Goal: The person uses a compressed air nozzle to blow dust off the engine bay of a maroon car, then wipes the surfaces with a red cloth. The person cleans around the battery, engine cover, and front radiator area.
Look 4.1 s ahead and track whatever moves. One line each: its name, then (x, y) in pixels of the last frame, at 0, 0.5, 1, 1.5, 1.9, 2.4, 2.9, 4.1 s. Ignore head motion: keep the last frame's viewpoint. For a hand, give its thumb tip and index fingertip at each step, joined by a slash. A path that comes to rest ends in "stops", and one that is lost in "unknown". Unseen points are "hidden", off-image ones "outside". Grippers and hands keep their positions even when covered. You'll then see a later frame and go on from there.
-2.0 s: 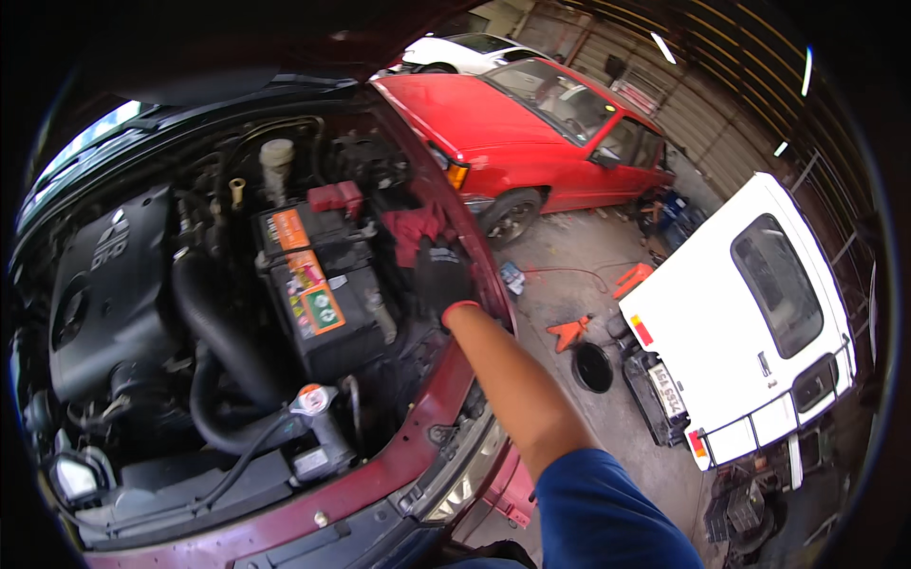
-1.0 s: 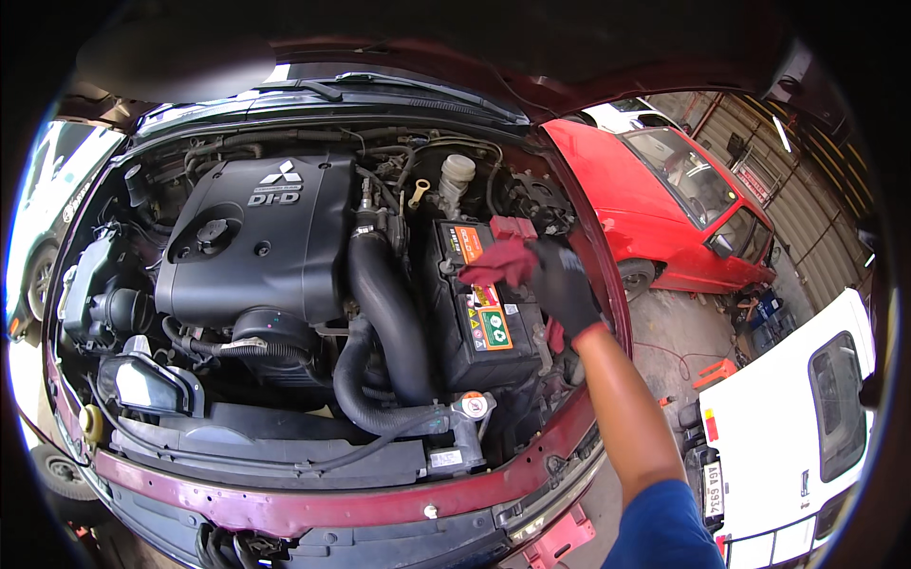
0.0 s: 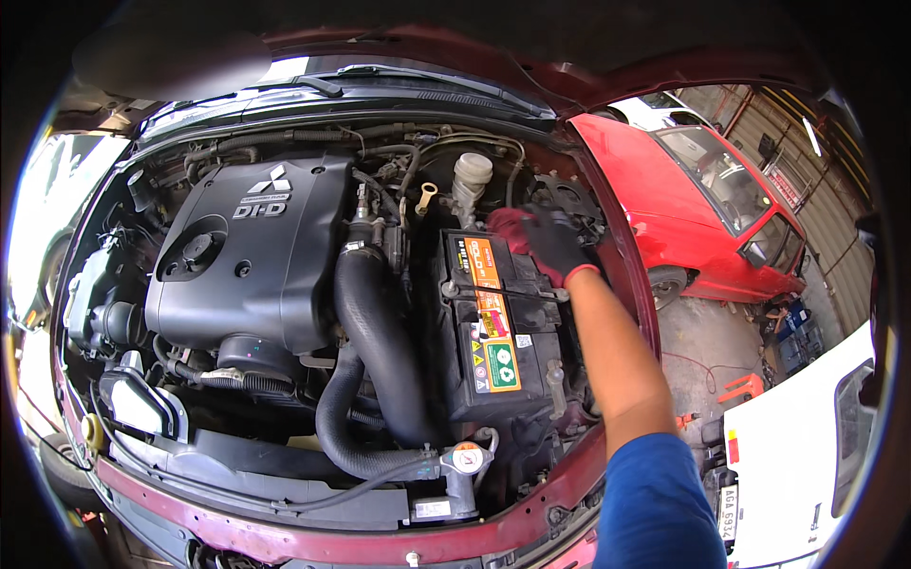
red cloth: (512, 229) (539, 256) (588, 216) (564, 225) (527, 186) (571, 215) (543, 188) (552, 200)
left hand: (217, 554)/(208, 548) (217, 554)/(206, 548) (212, 563)/(203, 554) (217, 562)/(200, 550) (209, 566)/(197, 554) (217, 564)/(202, 550) (219, 567)/(206, 554) outside/(205, 562)
right hand: (522, 218)/(526, 206) (543, 260)/(538, 248) (583, 181)/(581, 173) (566, 173)/(577, 168) (521, 173)/(521, 167) (594, 209)/(598, 205) (551, 186)/(553, 178) (530, 164)/(537, 154)

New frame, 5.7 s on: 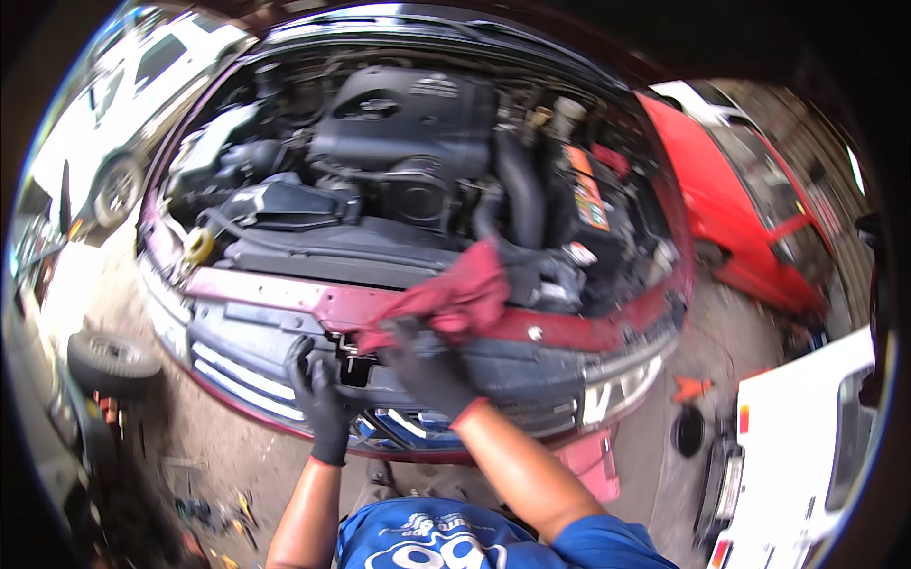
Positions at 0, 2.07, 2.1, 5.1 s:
red cloth: (453, 299) (443, 351) stops
left hand: (319, 365)/(306, 344) (554, 443)/(547, 458) (561, 435)/(557, 452) (737, 294)/(732, 291)
right hand: (405, 352)/(400, 328) (538, 477)/(560, 467) (539, 481)/(558, 470) (741, 270)/(734, 280)

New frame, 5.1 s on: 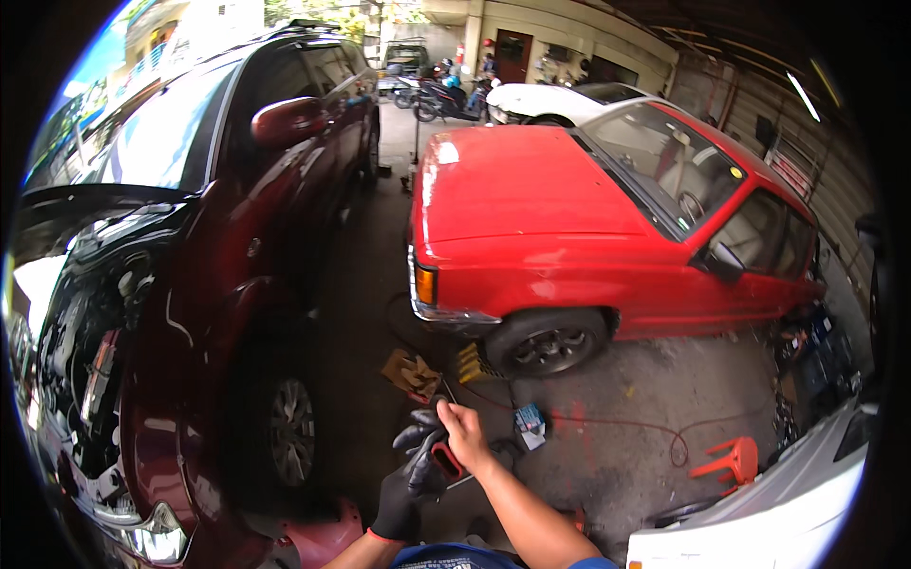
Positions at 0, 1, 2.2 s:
black work gloves with red cuffs: (431, 441) (228, 480) hidden
left hand: (430, 464)/(436, 452) (238, 506)/(232, 486) (106, 470)/(94, 455)
right hand: (440, 408)/(438, 427) (206, 410)/(225, 432) (470, 485)/(483, 482)

